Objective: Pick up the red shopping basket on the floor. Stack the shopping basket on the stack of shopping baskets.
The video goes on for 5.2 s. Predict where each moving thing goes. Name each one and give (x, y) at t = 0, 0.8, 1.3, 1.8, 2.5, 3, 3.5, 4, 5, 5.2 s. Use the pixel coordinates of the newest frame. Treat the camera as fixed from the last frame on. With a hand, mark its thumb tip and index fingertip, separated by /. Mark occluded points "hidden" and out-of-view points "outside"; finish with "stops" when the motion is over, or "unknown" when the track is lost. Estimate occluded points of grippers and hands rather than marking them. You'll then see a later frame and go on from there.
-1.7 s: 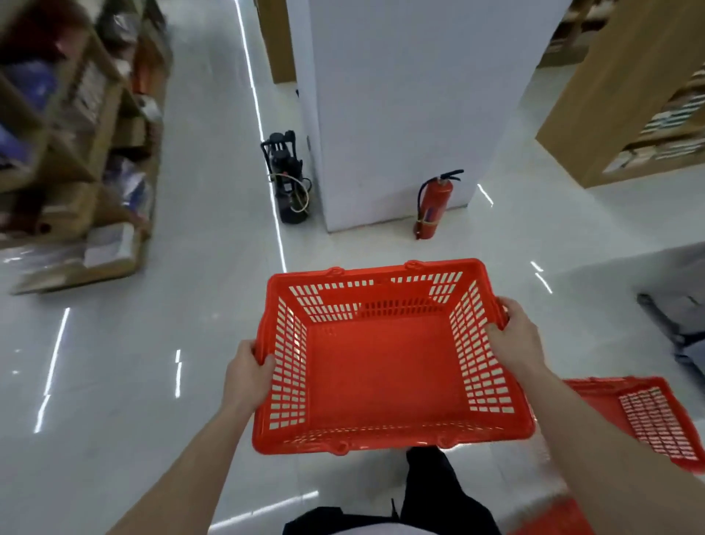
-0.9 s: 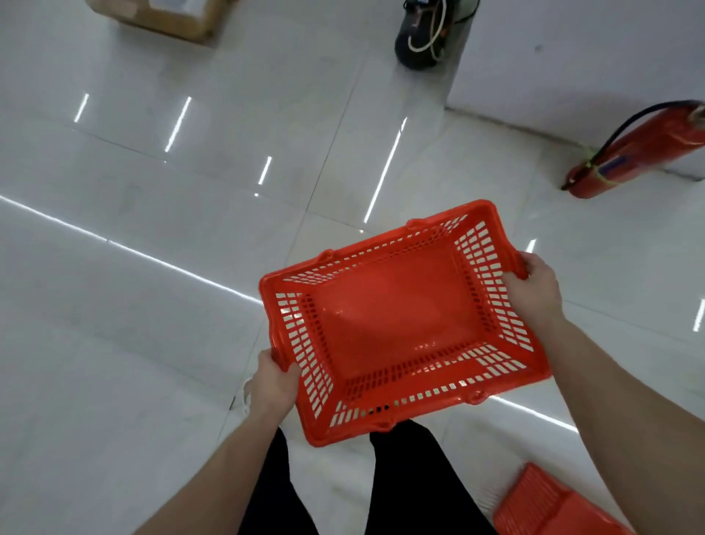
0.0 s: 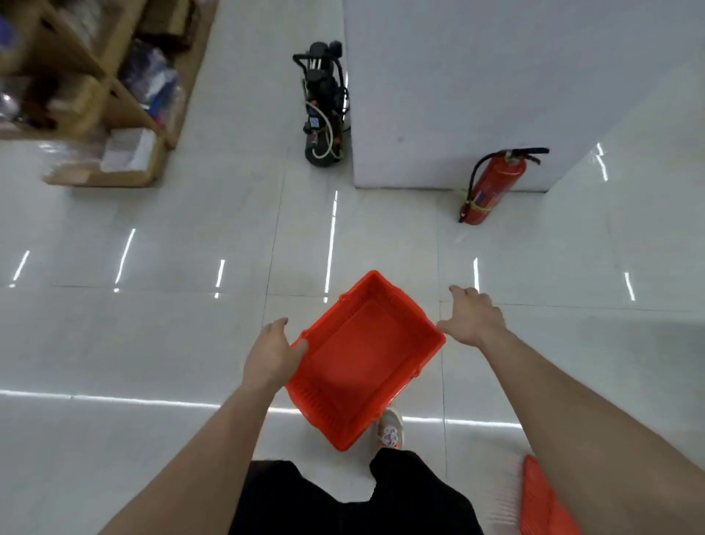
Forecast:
left hand: (304, 340)/(282, 320) outside outside outside outside outside outside outside outside outside
right hand: (438, 325)/(454, 287) outside outside outside outside outside outside outside outside outside

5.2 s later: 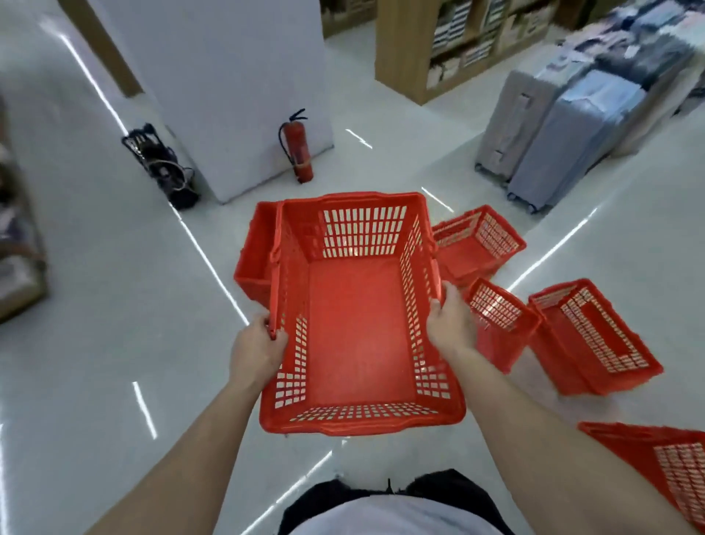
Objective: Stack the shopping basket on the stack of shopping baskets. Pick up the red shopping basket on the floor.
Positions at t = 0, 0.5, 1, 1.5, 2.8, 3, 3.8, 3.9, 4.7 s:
red shopping basket: (358, 318) (284, 265) (268, 193) (247, 189) (272, 225) stops
left hand: (284, 325)/(278, 322) (222, 291)/(213, 292) (220, 211)/(211, 217) (205, 194)/(201, 198) (256, 178)/(254, 174) (280, 171)/(285, 164) (460, 321)/(474, 314) (499, 362)/(513, 351) outside
right hand: (436, 300)/(439, 282) (340, 229)/(340, 221) (314, 164)/(314, 162) (290, 172)/(293, 169) (305, 175)/(312, 172) (317, 175)/(328, 172) (478, 450)/(506, 465) (522, 532)/outside outside

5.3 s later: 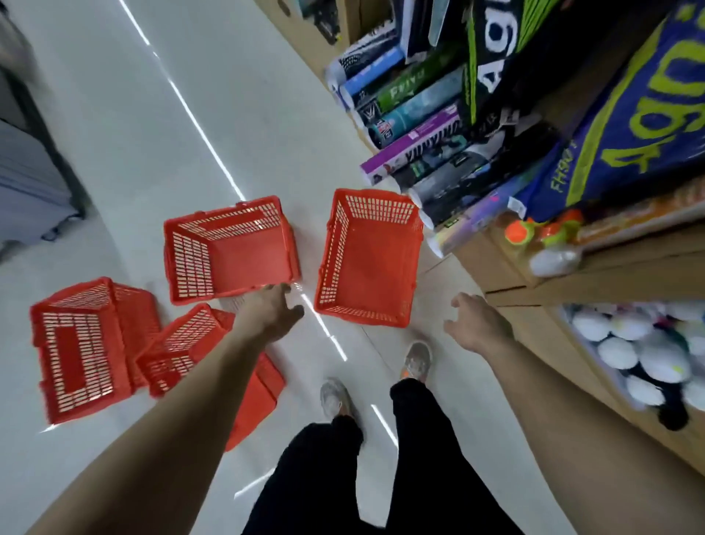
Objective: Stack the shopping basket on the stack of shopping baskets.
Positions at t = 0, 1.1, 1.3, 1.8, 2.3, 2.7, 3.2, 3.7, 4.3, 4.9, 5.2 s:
red shopping basket: (370, 257) (361, 274) (348, 289) (289, 286) (124, 469) outside outside outside outside outside outside
left hand: (300, 307)/(286, 290) (316, 274)/(313, 273) (292, 290)/(291, 287) (191, 330)/(185, 320) outside outside outside outside outside outside outside
right hand: (446, 322)/(454, 305) (402, 284)/(403, 280) (395, 291)/(394, 288) (355, 270)/(356, 267) (161, 388)/(159, 374) outside outside outside outside outside outside

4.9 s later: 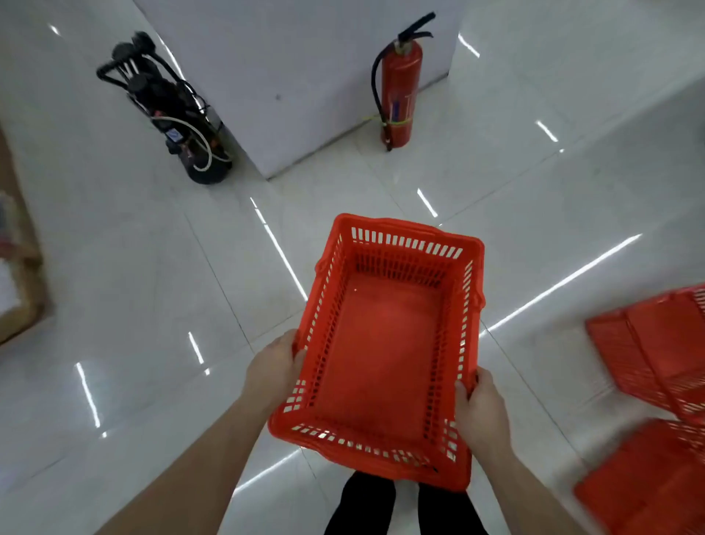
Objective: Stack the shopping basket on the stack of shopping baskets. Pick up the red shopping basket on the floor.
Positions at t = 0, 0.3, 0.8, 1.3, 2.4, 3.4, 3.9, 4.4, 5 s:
red shopping basket: (383, 347) (385, 343) (414, 376) stops
left hand: (308, 344)/(305, 335) (313, 376)/(302, 359) (437, 399)/(421, 351) outside outside outside outside outside unknown
right hand: (460, 378)/(464, 373) (448, 405)/(454, 394) (613, 499)/(630, 465) outside unknown

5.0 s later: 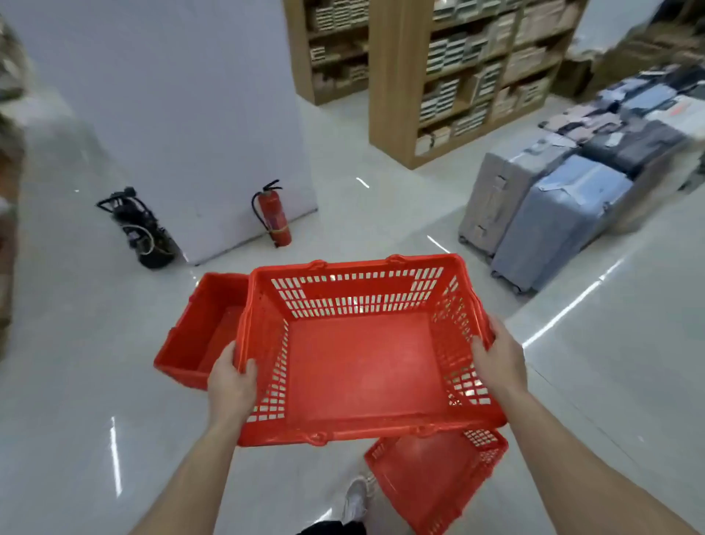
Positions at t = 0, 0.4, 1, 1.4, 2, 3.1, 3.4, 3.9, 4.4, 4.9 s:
red shopping basket: (366, 349) (240, 383) (176, 323) (190, 307) (215, 313) (225, 321) stops
red shopping basket: (435, 477) (435, 477) (435, 477) (435, 477) (435, 477) (435, 477) (435, 477) (435, 477) (435, 477) (427, 460)
left hand: (252, 362)/(245, 344) (96, 463)/(82, 450) (50, 395)/(41, 390) (108, 360)/(98, 364) (170, 350)/(156, 361) (204, 249)/(196, 244) (242, 269)/(243, 260) (345, 332)/(353, 315) (423, 389)/(415, 368) (414, 422)/(405, 402)
right hand: (476, 339)/(478, 315) (327, 323)/(328, 300) (215, 253)/(216, 239) (208, 236)/(207, 227) (220, 251)/(214, 246) (273, 232)/(284, 225) (316, 280)/(335, 277) (421, 411)/(446, 419) (511, 497)/(535, 505) (469, 489)/(483, 494)

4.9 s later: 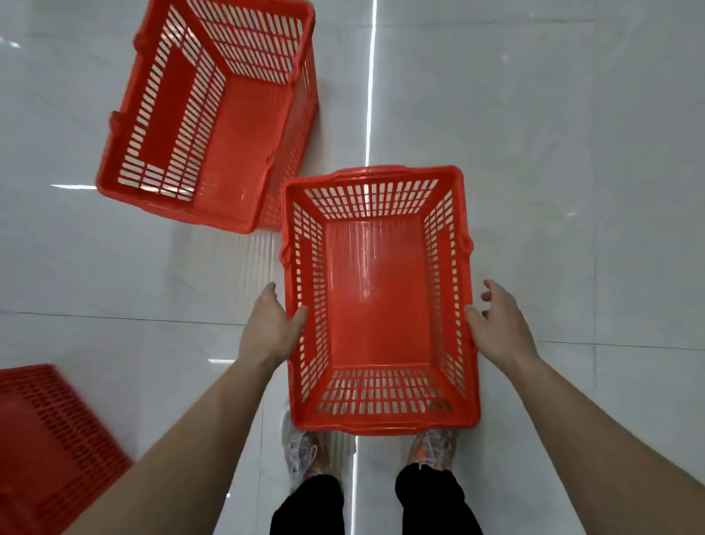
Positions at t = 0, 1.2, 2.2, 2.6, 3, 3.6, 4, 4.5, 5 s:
red shopping basket: (380, 300) hidden hidden outside outside outside (104, 427) stops

